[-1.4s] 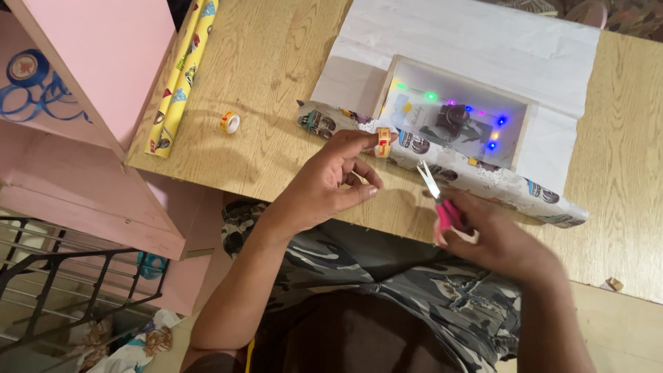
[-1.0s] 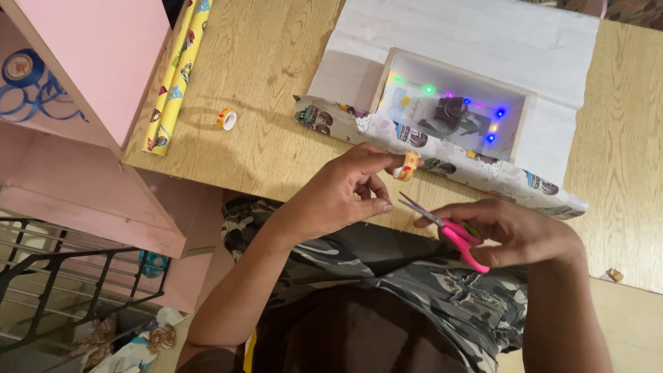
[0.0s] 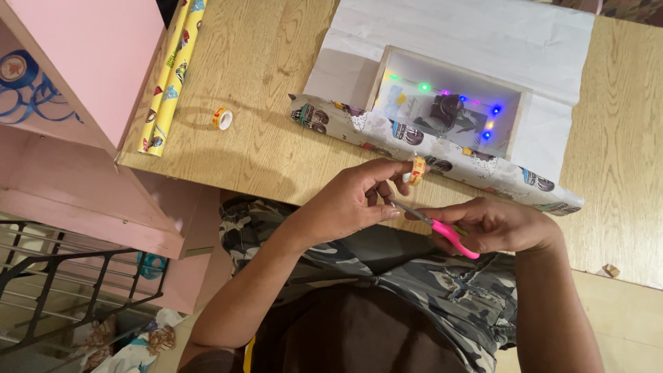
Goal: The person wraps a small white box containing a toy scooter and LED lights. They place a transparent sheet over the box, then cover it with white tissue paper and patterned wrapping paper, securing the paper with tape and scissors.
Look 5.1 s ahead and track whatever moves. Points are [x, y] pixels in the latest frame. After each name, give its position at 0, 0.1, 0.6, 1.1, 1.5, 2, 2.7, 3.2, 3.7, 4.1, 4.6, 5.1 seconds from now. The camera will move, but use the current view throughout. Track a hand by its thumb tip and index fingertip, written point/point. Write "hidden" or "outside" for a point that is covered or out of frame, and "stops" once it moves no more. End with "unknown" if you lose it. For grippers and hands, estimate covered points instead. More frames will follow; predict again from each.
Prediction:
pink-handled scissors: [437, 226] [441, 227] [433, 226] [406, 200] [406, 198] stops
small yellow and red tape roll: [415, 171] [416, 171] [390, 135] [385, 120] [383, 116] [364, 116] [342, 75] [336, 69] [337, 68] [339, 68] [369, 88] [371, 125]
patterned wrapping paper sheet with white back: [456, 164] [456, 164] [456, 164] [456, 164] [456, 164] [456, 164] [382, 136] [381, 132] [379, 133] [382, 132] [457, 155] [457, 155]
small piece of clear tape: hidden hidden [386, 197] [376, 186] [377, 185] [367, 184] [367, 121] [370, 114] [368, 113] [371, 112] hidden hidden
left hand: [399, 215]/[418, 166] [396, 215]/[417, 166] [382, 202]/[389, 131] [368, 192]/[379, 120] [361, 188]/[379, 118] [356, 182]/[359, 111] [350, 135]/[336, 70] [344, 136]/[328, 64] [346, 135]/[329, 64] [348, 135]/[331, 65] [371, 144]/[362, 88] [380, 147]/[376, 131]
right hand: [473, 251]/[425, 219] [478, 250]/[426, 223] [445, 251]/[427, 220] [413, 217]/[407, 206] [400, 193]/[400, 170] [377, 192]/[384, 179] [379, 123]/[377, 115] [379, 118]/[382, 111] [374, 116]/[384, 108] [381, 110]/[389, 100] [418, 124]/[417, 112] [421, 135]/[415, 123]

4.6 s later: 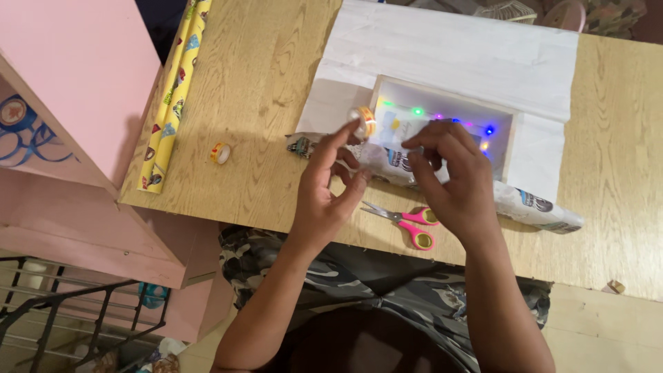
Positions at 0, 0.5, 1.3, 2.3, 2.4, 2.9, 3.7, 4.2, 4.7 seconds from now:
pink-handled scissors: [405, 221] [405, 221] [405, 221] [405, 221] [405, 221] [411, 228] [448, 255] [454, 247] [458, 245]
small yellow and red tape roll: [363, 122] [367, 158] [382, 163] [382, 171] [383, 164] [391, 175] [395, 185] [417, 207] [419, 214]
left hand: [368, 175]/[356, 123] [376, 179]/[372, 163] [378, 188]/[370, 163] [378, 206]/[383, 164] [379, 204]/[382, 160] [389, 205]/[389, 171] [386, 199]/[393, 184] [401, 219]/[408, 208] [404, 224]/[412, 215]
right hand: [413, 155]/[411, 144] [416, 166]/[409, 154] [394, 158]/[380, 143] [431, 203]/[431, 194] [432, 223]/[430, 214] [417, 250]/[416, 218] [484, 287]/[430, 243] [494, 267]/[432, 243] [489, 266]/[434, 237]

